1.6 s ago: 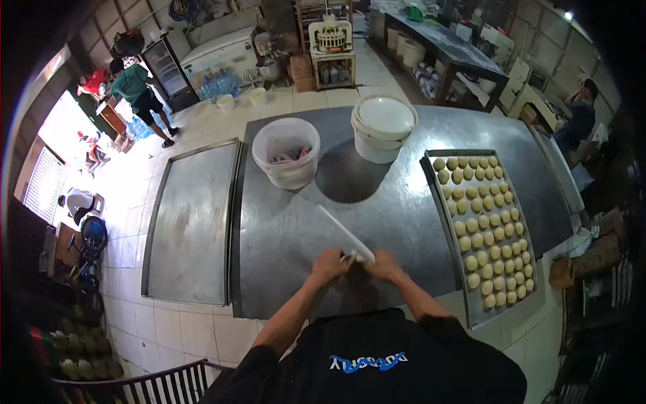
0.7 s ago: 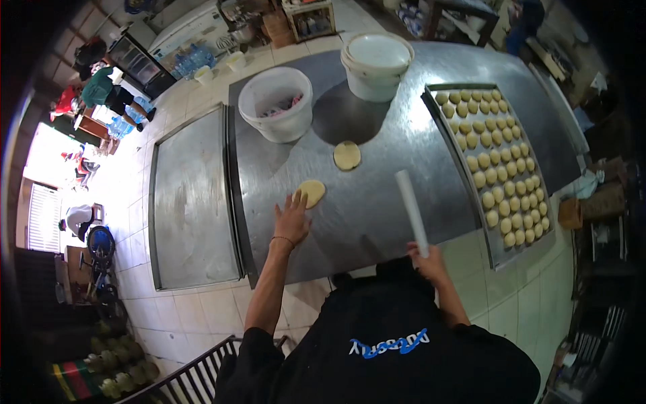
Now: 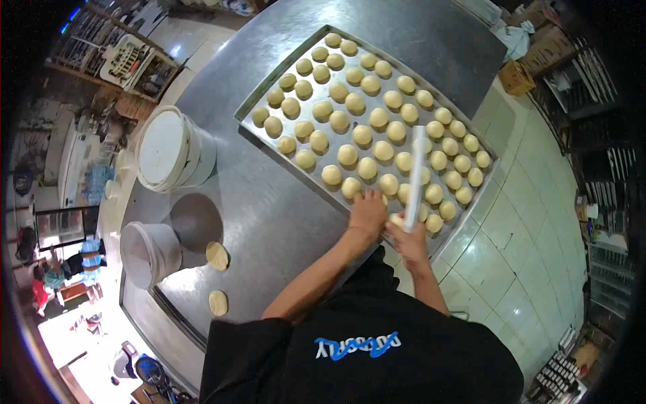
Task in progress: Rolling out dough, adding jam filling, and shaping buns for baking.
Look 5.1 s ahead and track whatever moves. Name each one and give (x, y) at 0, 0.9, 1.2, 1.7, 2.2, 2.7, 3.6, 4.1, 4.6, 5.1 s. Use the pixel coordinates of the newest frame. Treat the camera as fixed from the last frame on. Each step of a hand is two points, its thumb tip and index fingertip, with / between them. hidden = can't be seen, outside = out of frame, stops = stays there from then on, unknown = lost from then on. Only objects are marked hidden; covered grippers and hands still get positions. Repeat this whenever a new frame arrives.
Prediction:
white rolling pin: (415, 179) (271, 244) (263, 275) (267, 251) (312, 304) (274, 246) (358, 152) (293, 217) (285, 232) (288, 285)
dough piece: (378, 200) (274, 272) (274, 275) (274, 275) (274, 275) (270, 297) (202, 270) stops
dough piece: (397, 220) (297, 257) (299, 256) (299, 256) (299, 256) (315, 275) (259, 234) stops
dough piece: (331, 175) (331, 175) (331, 175) (331, 175) (331, 175) (331, 175) (331, 175) (271, 277) (280, 283) (268, 290)
dough piece: (351, 188) (351, 188) (351, 188) (351, 188) (351, 188) (351, 188) (349, 188) (312, 262) (296, 271) (289, 271)
left hand: (371, 207)/(371, 199) (280, 277)/(259, 265) (252, 285)/(241, 277) (230, 241)/(209, 234) (286, 316)/(273, 307) (255, 303)/(252, 295) (310, 192)/(308, 180) (280, 285)/(271, 269) (285, 282)/(269, 271) (275, 297)/(260, 289)
right hand: (392, 222)/(401, 214) (294, 265)/(297, 253) (292, 277)/(287, 263) (260, 210)/(258, 182) (335, 278)/(326, 270) (303, 274)/(312, 265) (352, 192)/(360, 186) (323, 256)/(322, 250) (293, 274)/(296, 262) (305, 283)/(293, 264)

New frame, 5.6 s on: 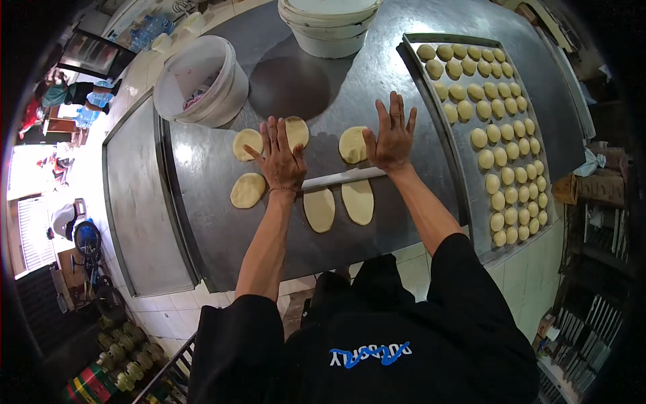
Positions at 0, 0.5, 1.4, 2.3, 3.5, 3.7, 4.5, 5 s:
white rolling pin: (341, 178) (344, 247) (303, 130) (463, 78) (339, 225) (331, 192) (313, 157) (395, 80)
dough piece: (319, 209) (319, 209) (298, 185) stops
dough piece: (357, 201) (357, 201) (359, 141) (355, 148) stops
dough piece: (440, 91) (440, 91) (440, 91) (410, 114) (318, 220) (318, 220) (317, 205) (211, 175)
dough piece: (449, 113) (449, 113) (449, 113) (442, 117) (354, 207) (354, 207) (347, 201) (417, 151)
left hand: (300, 143)/(281, 121) (305, 252)/(299, 237) (303, 207)/(288, 182) (411, 127)/(409, 106) (312, 229)/(296, 210) (294, 177)/(269, 161) (315, 216)/(297, 207) (207, 183)/(207, 168)
right hand: (366, 130)/(383, 100) (385, 234)/(383, 219) (344, 163)/(349, 154) (448, 113)/(446, 113) (364, 215)/(367, 183) (346, 152)/(361, 117) (343, 195)/(349, 182) (414, 150)/(427, 138)

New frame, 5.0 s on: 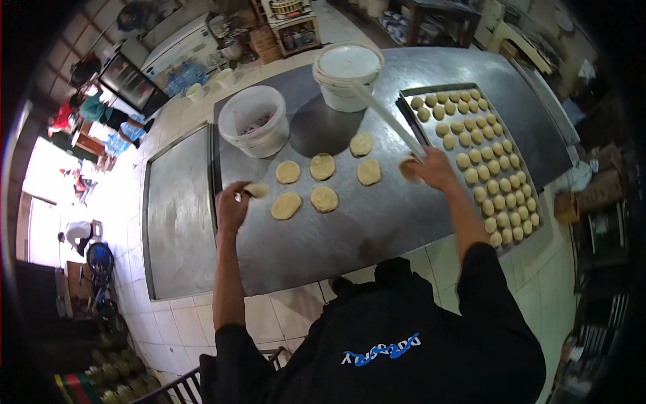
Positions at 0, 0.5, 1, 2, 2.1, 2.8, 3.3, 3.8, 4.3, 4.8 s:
white rolling pin: (390, 121) (419, 126) (473, 150) (339, 212) (335, 213) (345, 240) (333, 195) (374, 194) (421, 163) (421, 143)
dough piece: (410, 169) (384, 161) stops
dough piece: (417, 103) (417, 103) (415, 109) (331, 240) (331, 240) (331, 240) (336, 234) (233, 244) (261, 254) (257, 240)
dough piece: (423, 114) (423, 114) (455, 165) (360, 229) (360, 229) (360, 229) (354, 223) (391, 205) (374, 209) (374, 209)
left hand: (252, 195)/(253, 184) (271, 225)/(258, 223) (416, 116)/(411, 107) (319, 224)/(302, 198) (311, 224)/(304, 209) (326, 247)/(308, 232) (335, 236)/(326, 230) (231, 265)/(234, 250) (241, 255)/(252, 243) (262, 272)/(248, 274)
right hand: (408, 168)/(417, 161) (426, 154)/(426, 151) (454, 171)/(457, 170) (370, 226)/(377, 215) (366, 228)/(371, 214) (368, 233)/(370, 210) (351, 223)/(357, 217) (387, 230)/(392, 223) (413, 180)/(418, 169) (263, 147)/(259, 143)

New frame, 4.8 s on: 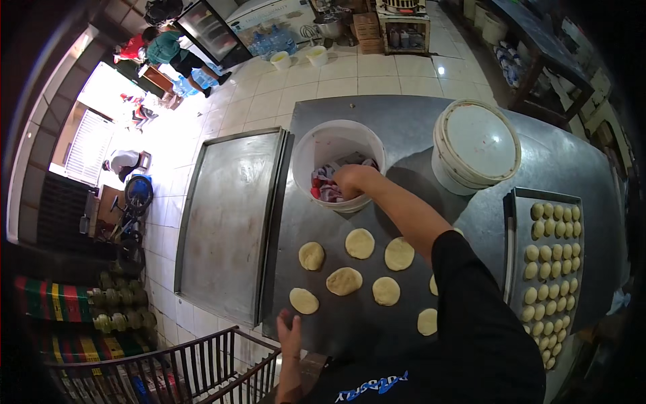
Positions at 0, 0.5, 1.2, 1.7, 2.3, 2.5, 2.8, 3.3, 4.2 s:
red jam bag: (335, 182) (300, 94) outside (432, 352) (449, 365) (465, 356) (480, 351) (423, 329) (356, 352)
left hand: (295, 318)/(281, 311) (304, 320)/(301, 311) outside/(446, 364) (428, 367)/(437, 346) (432, 379)/(431, 358) (439, 374)/(441, 357) (455, 366)/(451, 350) (394, 352)/(398, 334) (277, 285)/(297, 278)
right hand: (341, 196)/(338, 186) (320, 62)/(311, 59) outside/(464, 376) (416, 389)/(430, 353) (435, 397)/(457, 356) (443, 375)/(462, 350) (470, 361)/(491, 334) (419, 342)/(420, 309) (364, 344)/(369, 307)

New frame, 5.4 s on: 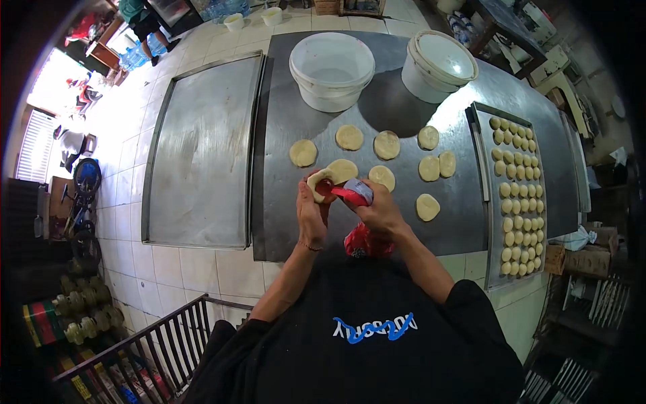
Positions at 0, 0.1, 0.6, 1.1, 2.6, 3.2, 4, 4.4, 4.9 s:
red jam bag: (365, 220) (364, 221) (387, 208) (387, 198) stops
dough piece: (322, 186) (323, 186) (311, 184) (321, 189) (238, 220) (203, 204) (151, 211) (169, 207) (194, 226)
left hand: (300, 183)/(320, 169) (300, 182)/(321, 170) (282, 179)/(306, 168) (296, 191)/(303, 173) (243, 224)/(207, 192) (212, 205)/(202, 192) (169, 208)/(174, 189) (187, 202)/(191, 188) (198, 210)/(221, 210)
right hand: (348, 204)/(351, 188) (347, 205)/(351, 189) (386, 162)/(395, 152) (341, 196)/(338, 186) (262, 227)/(249, 205) (227, 212)/(217, 186) (180, 202)/(181, 194) (194, 201)/(194, 193) (211, 225)/(211, 218)

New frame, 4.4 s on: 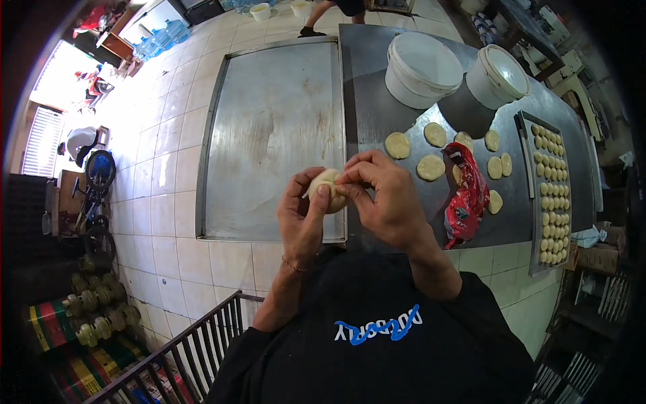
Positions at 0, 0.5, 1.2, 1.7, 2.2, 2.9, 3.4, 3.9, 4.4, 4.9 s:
red jam bag: (465, 196) (465, 196) (465, 196) (465, 196) (452, 201) (465, 205) (452, 208) (454, 205) (457, 196) (471, 191)
dough piece: (430, 168) (430, 168) (430, 168) (432, 167) (435, 187) (438, 173) (445, 168) (431, 168) (444, 183) (450, 190)
dough piece: (328, 190) (328, 216) (308, 203) (315, 202) stops
left hand: (321, 186)/(319, 171) (308, 199)/(336, 199) (304, 218)/(298, 190) (324, 208)/(314, 181) (423, 210)/(414, 194) (413, 159)/(427, 161) (421, 156)/(435, 154) (399, 156)/(418, 147) (411, 166)/(433, 163) (427, 183)/(430, 173)
right hand: (345, 186)/(342, 176) (337, 215)/(337, 207) (316, 211)/(316, 188) (429, 174)/(441, 172) (449, 155)/(461, 145) (465, 177)/(458, 162) (450, 173)/(452, 157) (462, 160)/(460, 157) (469, 148)/(471, 141) (453, 191)/(446, 182)

